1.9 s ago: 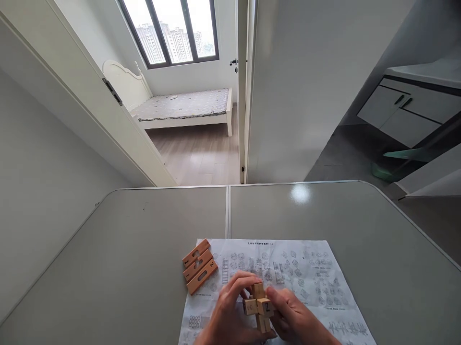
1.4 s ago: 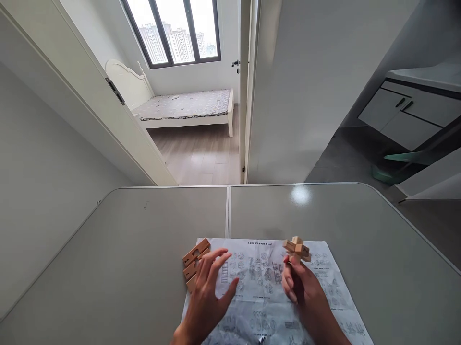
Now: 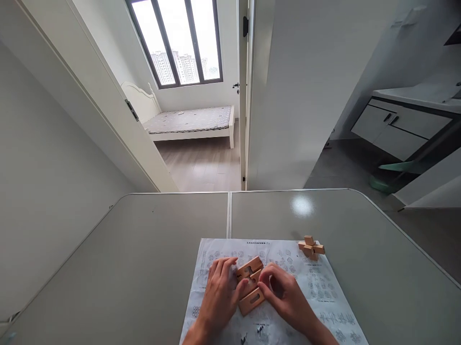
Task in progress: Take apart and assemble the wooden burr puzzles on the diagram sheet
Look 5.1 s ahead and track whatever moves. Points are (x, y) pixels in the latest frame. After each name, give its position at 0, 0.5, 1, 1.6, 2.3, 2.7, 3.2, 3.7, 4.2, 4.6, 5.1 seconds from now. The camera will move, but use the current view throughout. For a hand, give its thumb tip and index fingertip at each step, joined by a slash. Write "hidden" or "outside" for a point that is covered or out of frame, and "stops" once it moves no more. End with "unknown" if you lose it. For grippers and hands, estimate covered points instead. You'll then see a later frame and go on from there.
flat wooden piece with wide notch: (249, 267) (250, 267) (242, 260) (238, 259) (241, 261) (244, 266) (246, 267) (249, 268) (250, 266) (253, 272) (253, 271)
flat wooden piece with oval slot: (252, 300) (252, 300) (253, 291) (259, 272) (268, 260) (269, 259) (267, 263) (267, 261) (266, 262) stops
left hand: (242, 280)/(240, 264) (245, 267)/(240, 273) (236, 260)/(235, 274) (231, 261)/(230, 277) (232, 260)/(230, 278) (235, 262)/(234, 280) (238, 263)/(235, 281) (241, 268)/(239, 283) (241, 265)/(243, 283) (248, 272)/(248, 290) (247, 270)/(248, 290)
right hand: (261, 283)/(263, 288) (255, 311)/(253, 298) (250, 303)/(256, 300) (255, 293)/(264, 293) (265, 268)/(258, 279) (261, 273)/(258, 265) (258, 282)/(256, 260) (260, 289)/(259, 254) (261, 281)/(262, 253) (264, 281)/(265, 253) (260, 286)/(258, 253)

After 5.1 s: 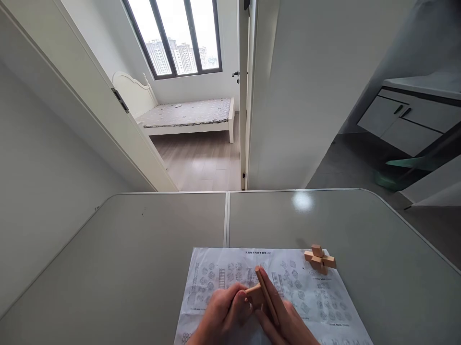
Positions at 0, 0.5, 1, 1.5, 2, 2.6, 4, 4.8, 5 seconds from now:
flat wooden piece with wide notch: (252, 293) (251, 293) (246, 286) (245, 286) (246, 286) (250, 284) (254, 289) (233, 272) (233, 272)
flat wooden piece with oval slot: (267, 296) (265, 294) (257, 279) (255, 279) (252, 279) (245, 283) (246, 290) (232, 268) (232, 267)
left hand: (245, 292)/(246, 313) (243, 291)/(247, 312) (239, 284)/(250, 298) (239, 285)/(247, 302) (240, 284)/(247, 302) (245, 290)/(249, 307) (252, 301)/(246, 320) (231, 277)/(237, 288) (232, 277)/(235, 289)
right hand: (261, 308)/(259, 267) (264, 304)/(259, 271) (268, 301)/(260, 276) (267, 302)/(260, 276) (265, 303)/(257, 276) (263, 308)/(250, 282) (263, 305)/(250, 287) (250, 323)/(250, 289) (254, 310)/(257, 303)

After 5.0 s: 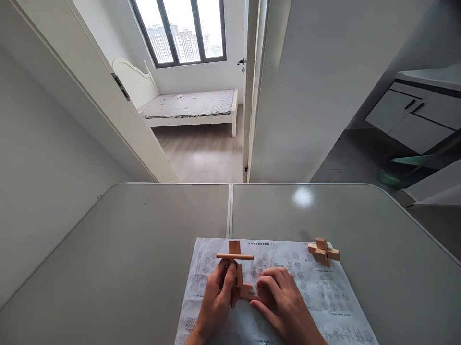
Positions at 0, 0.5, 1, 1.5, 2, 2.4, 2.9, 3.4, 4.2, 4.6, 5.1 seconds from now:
flat wooden piece with wide notch: (236, 261) (236, 260) (247, 274) (250, 276) (251, 277) (253, 283) (257, 282) (258, 275) (290, 248) (294, 240) (292, 239)
flat wooden piece with cross-shaped notch: (251, 292) (253, 283) (272, 272) (268, 278) (266, 279) (261, 285) (264, 283) (262, 278) (289, 251) (294, 244) (294, 242)
flat wooden piece with oval slot: (235, 256) (235, 256) (246, 268) (246, 269) (246, 269) (248, 275) (252, 275) (253, 270) (286, 246) (291, 239) (290, 238)
left hand: (235, 265)/(238, 277) (234, 265)/(238, 277) (244, 279)/(250, 286) (249, 282)/(253, 290) (246, 282)/(259, 288) (249, 287)/(261, 296) (252, 291)/(260, 301) (251, 294)/(252, 280) (247, 278)/(248, 278) (250, 281)/(252, 284) (251, 282)/(253, 289)
right hand: (256, 297)/(259, 291) (264, 288)/(262, 291) (283, 277)/(274, 268) (279, 280)/(271, 275) (278, 284)/(267, 278) (271, 284)/(264, 285) (270, 280)/(268, 283) (270, 280)/(270, 284) (293, 262)/(289, 259) (297, 261)/(294, 250) (263, 289)/(256, 294)

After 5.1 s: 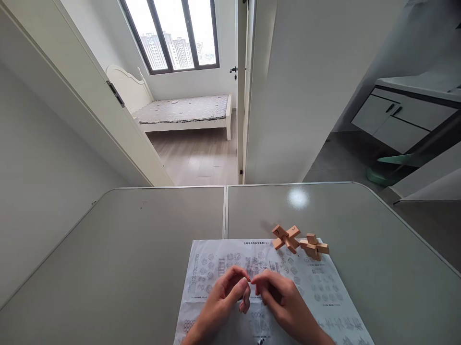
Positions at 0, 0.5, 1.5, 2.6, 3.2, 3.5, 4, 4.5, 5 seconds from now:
left hand: (246, 278)/(249, 285) (239, 269)/(241, 276) (233, 263)/(236, 270) (221, 232)/(223, 236) (225, 231)/(224, 239) stops

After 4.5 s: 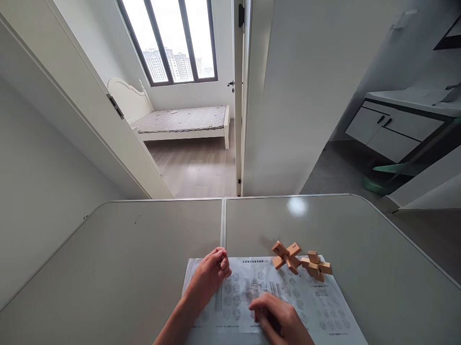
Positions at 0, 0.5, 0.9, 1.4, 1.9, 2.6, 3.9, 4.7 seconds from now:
pale wooden six-piece burr puzzle: (316, 266) (316, 266) (316, 266) (316, 264) (317, 267) (282, 291) (261, 313) (259, 300)
left hand: (225, 251)/(224, 259) (225, 252)/(224, 260) (224, 251)/(224, 259) (225, 251)/(223, 260) (225, 252)/(224, 260) (234, 261)/(234, 267) outside/(276, 300) (268, 338)/(263, 286)
right hand: (257, 312)/(251, 316) (256, 312)/(251, 316) (272, 297)/(268, 312) (316, 267)/(315, 288) (318, 265)/(312, 267) (274, 296)/(266, 307) (263, 322)/(262, 341) (262, 306)/(260, 306)

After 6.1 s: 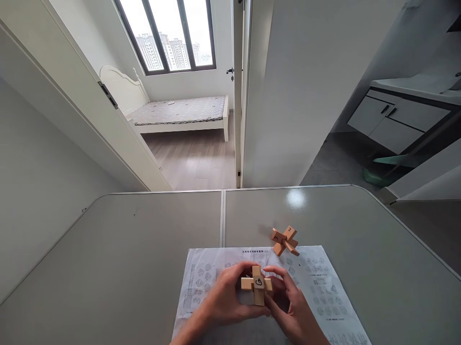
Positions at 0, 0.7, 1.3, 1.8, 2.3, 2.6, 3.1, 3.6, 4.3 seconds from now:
pale wooden six-piece burr puzzle: (257, 285) (263, 285) (262, 288) (262, 289) (260, 284) (261, 278) (261, 275) (264, 276) (264, 282)
left hand: (268, 319)/(261, 271) (255, 313)/(264, 264) (262, 294)/(267, 286) (259, 290)/(260, 282) (252, 278)/(258, 278) (253, 278)/(260, 282) (255, 282)/(260, 275) (258, 287)/(261, 282) (258, 289)/(256, 294)
right hand: (263, 291)/(261, 275) (262, 292)/(260, 265) (256, 292)/(258, 267) (257, 295)/(258, 269) (253, 298)/(256, 282) (258, 289)/(263, 297) (268, 283)/(267, 294) (271, 283)/(269, 296) (274, 288)/(259, 299)

